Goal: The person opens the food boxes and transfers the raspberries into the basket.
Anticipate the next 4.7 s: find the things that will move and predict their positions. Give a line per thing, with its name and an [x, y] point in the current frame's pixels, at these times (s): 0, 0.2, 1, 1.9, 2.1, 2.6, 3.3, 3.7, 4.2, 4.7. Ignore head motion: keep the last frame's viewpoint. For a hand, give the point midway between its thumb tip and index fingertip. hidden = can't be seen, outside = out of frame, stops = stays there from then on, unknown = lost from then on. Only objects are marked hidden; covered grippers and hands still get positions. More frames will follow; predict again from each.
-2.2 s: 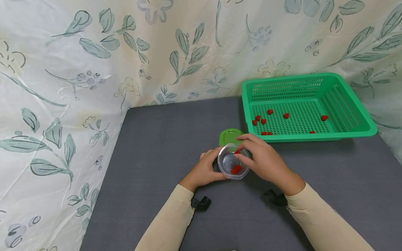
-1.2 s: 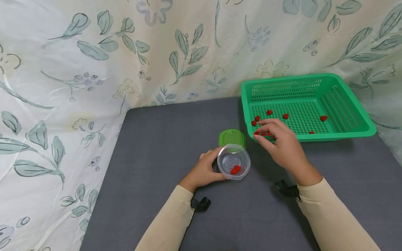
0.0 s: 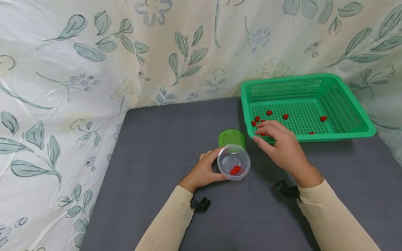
red raspberry: [237, 169] [237, 169] [237, 169] [237, 169] hidden hidden hidden [234, 166] [234, 163] [234, 161]
right hand: [257, 139] [251, 144] [238, 162] [237, 168] [237, 170] [238, 170] [239, 170] [237, 167] [236, 164] [237, 162]

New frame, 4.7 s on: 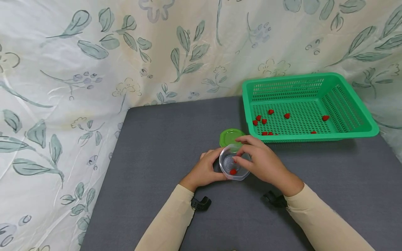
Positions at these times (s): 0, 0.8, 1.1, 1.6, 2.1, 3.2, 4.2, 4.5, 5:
red raspberry: [236, 160] [244, 144] [248, 142] [257, 135] [263, 131] hidden [274, 133] stops
right hand: [238, 161] [248, 145] [251, 142] [261, 134] [267, 130] [257, 139] [237, 164] [234, 169] [237, 172]

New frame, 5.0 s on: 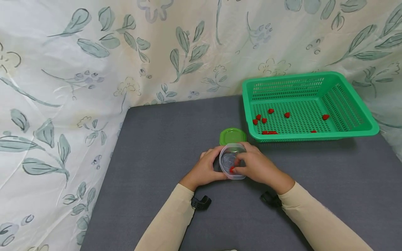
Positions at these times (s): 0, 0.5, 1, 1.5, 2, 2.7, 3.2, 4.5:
red raspberry: [232, 170] [233, 168] [233, 165] [233, 159] [238, 148] [256, 132] [267, 126] [258, 128]
right hand: [237, 171] [237, 170] [237, 167] [236, 162] [243, 152] [260, 136] [271, 129] [265, 126]

